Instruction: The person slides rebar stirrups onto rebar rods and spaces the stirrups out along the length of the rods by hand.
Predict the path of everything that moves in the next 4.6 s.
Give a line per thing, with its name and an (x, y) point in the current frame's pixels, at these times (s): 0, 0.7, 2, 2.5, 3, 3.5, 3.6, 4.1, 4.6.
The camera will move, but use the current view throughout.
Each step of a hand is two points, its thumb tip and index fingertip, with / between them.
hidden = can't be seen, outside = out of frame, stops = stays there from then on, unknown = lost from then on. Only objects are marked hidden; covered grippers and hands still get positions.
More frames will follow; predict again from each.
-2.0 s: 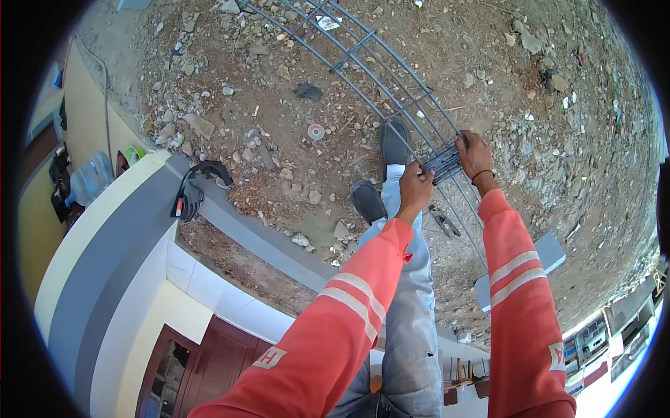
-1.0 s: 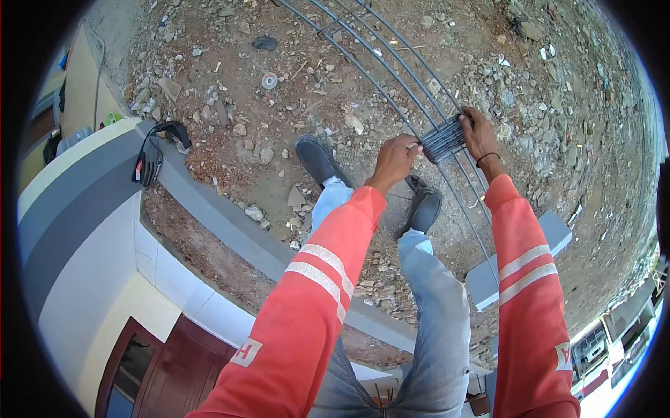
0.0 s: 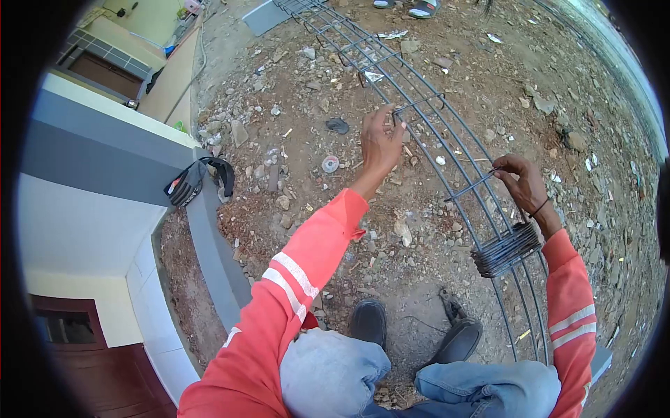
bundle of rebar stirrups: (506, 250) (506, 250) (506, 250) (505, 246) (505, 249) (501, 249) (501, 250) (516, 284) (535, 348)
rectangular rebar stirrup: (471, 185) (456, 159) (450, 151) stops
left hand: (404, 125)/(398, 113) (406, 115)/(404, 110) (474, 240)/(473, 235) (475, 249)/(477, 244) (478, 248)/(478, 242) (475, 281)/(476, 258) (476, 285)/(476, 260) (490, 329)/(497, 298) (487, 386)/(512, 362)
right hand: (496, 175)/(496, 168) (480, 150)/(476, 147) (545, 209)/(543, 207) (527, 224)/(528, 223) (524, 222)/(528, 224) (525, 224)/(527, 226) (522, 225)/(526, 228) (541, 258)/(543, 263) (551, 346)/(563, 339)

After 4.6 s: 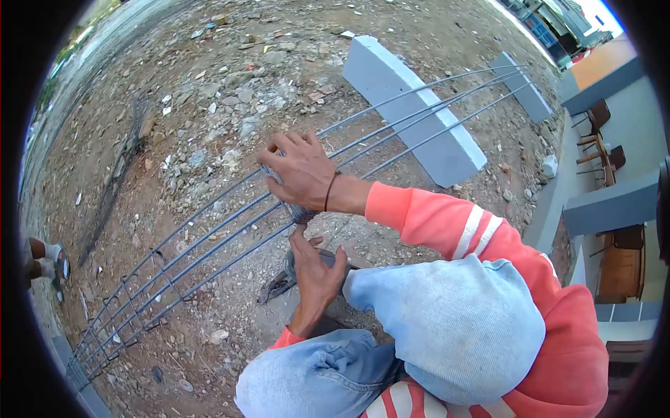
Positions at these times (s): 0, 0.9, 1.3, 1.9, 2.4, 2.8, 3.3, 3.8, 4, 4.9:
long steel rebar rods: (204, 248) (204, 248) (325, 158) (346, 151) (331, 157) (325, 163) (198, 236) stops
left hand: (342, 252)/(309, 224) (326, 159)/(323, 142) (426, 161)/(422, 116) unknown
right hand: (273, 184)/(266, 166) (468, 106)/(466, 109) (481, 79)/(488, 84) (491, 81)/(497, 86) (490, 82)/(496, 89) (487, 87)/(486, 91) (475, 64)/(476, 61) (396, 62)/(381, 52) (376, 87)/(357, 78) (343, 124)/(332, 117)

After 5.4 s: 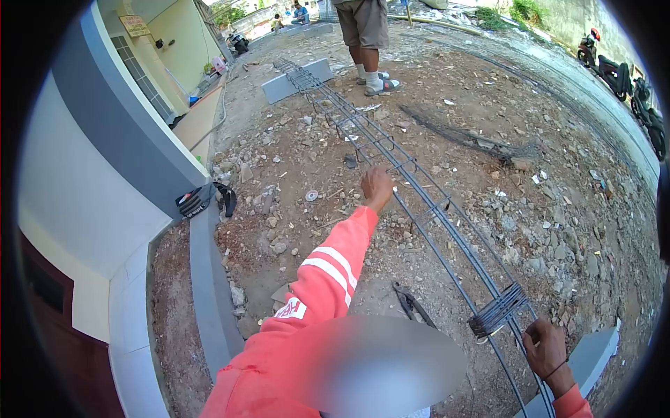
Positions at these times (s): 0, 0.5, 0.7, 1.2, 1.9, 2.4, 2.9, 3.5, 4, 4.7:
bundle of rebar stirrups: (498, 310) (498, 310) (498, 310) (501, 309) (504, 311) (521, 340) (523, 341) (523, 342) (524, 344) (523, 350)
rectangular rebar stirrup: hidden hidden hidden hidden (487, 292) (492, 281) (481, 264) (476, 271) stops
left hand: (386, 173)/(387, 167) (429, 203)/(426, 192) (472, 275)/(474, 261) (493, 302)/(499, 292) (481, 287)/(485, 278) (483, 292)/(485, 282) (473, 275)/(471, 272) (525, 340)/(523, 329) (511, 336)/(517, 318) (511, 348)/(525, 322)
right hand: (527, 336)/(531, 338) (535, 356)/(542, 350) (506, 338)/(508, 337) (511, 328)/(505, 328) (513, 305)/(499, 306) (527, 349)/(521, 340) (521, 355)/(518, 346) (520, 354)/(520, 348) (509, 360)/(516, 356) (506, 370)/(509, 366)

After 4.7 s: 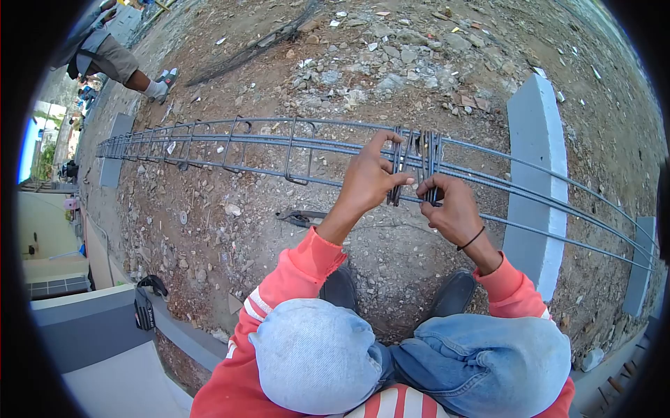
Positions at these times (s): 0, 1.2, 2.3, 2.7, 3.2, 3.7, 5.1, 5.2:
bundle of rebar stirrups: (429, 167) (426, 166) (432, 174) (432, 171) (429, 179) (433, 176) (511, 193) (511, 192)
rectangular rebar stirrup: (397, 167) (392, 166) (379, 154) (371, 151) (286, 146) (297, 150) (325, 145) (325, 145)
rectangular rebar stirrup: hidden (406, 168) (396, 171) (397, 171) (372, 159) stops
left hand: (406, 179)/(395, 144) (399, 177)/(398, 140) (380, 170)/(377, 139) (375, 167)/(371, 143) (295, 153)/(278, 136) (293, 158)/(285, 146) (488, 209)/(490, 189) (495, 203)/(495, 185)
right hand: (423, 203)/(423, 197) (405, 188)/(412, 183) (401, 148)/(404, 124) (400, 151)/(416, 129) (432, 155)/(444, 145) (380, 196)/(390, 126) (515, 198)/(531, 185) (512, 199)/(529, 182)

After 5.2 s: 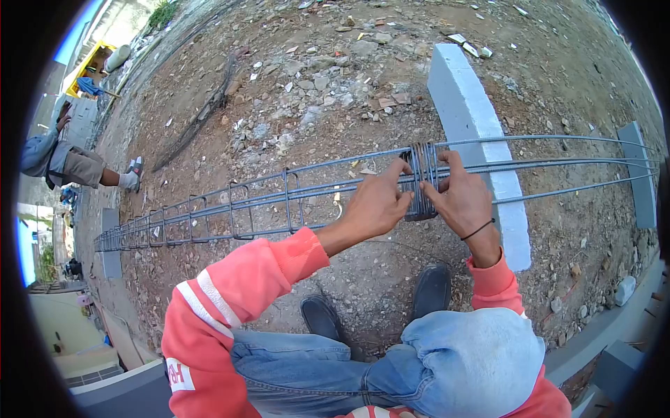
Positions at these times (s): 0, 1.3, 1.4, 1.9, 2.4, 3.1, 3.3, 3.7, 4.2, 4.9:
bundle of rebar stirrups: (423, 181) (439, 179) (442, 178) (455, 176) (463, 173) (479, 171) (487, 167) (491, 168) (495, 168) (520, 167)
long steel rebar rods: (285, 196) (285, 196) (285, 196) (285, 196) (342, 202) (330, 197) (327, 190) (329, 187) (332, 184) hidden
rectangular rebar stirrup: (408, 183) (386, 184) stops
left hand: (409, 198)/(406, 181) (385, 197)/(379, 183) (386, 196)/(381, 182) (448, 263)/(446, 272) (414, 176)/(419, 162) (391, 153)/(420, 123) (392, 145)/(422, 114) unknown
right hand: (429, 186)/(445, 161) (441, 185)/(452, 176) (443, 184)/(455, 177) (456, 180)/(467, 177) (471, 178)/(482, 176) (483, 177)/(494, 172) (492, 174)/(502, 171) (497, 170)/(513, 151) (492, 185)/(480, 122) (526, 160)/(516, 127)

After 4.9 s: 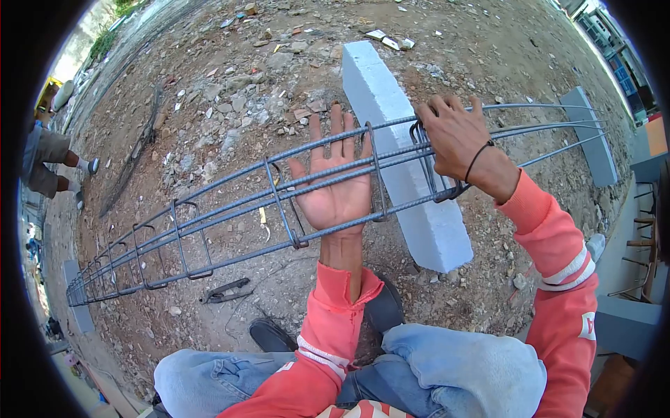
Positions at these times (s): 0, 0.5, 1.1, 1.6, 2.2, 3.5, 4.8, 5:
bundle of rebar stirrups: (440, 157) (479, 143) (470, 147) (472, 144) (474, 148) (477, 147) (525, 137) (524, 138)
long steel rebar rods: hidden hidden (270, 206) (252, 212) (269, 205) stops
rectangular rebar stirrup: (375, 172) (375, 172) (375, 172) (370, 177) (374, 174) (360, 173) stops
right hand: (446, 149)/(429, 115) (492, 149)/(490, 118) (467, 158)/(473, 158) (457, 158)/(463, 160) (486, 149)/(488, 149) (489, 151)/(491, 146) (539, 143)/(541, 145) (535, 144)/(536, 147)

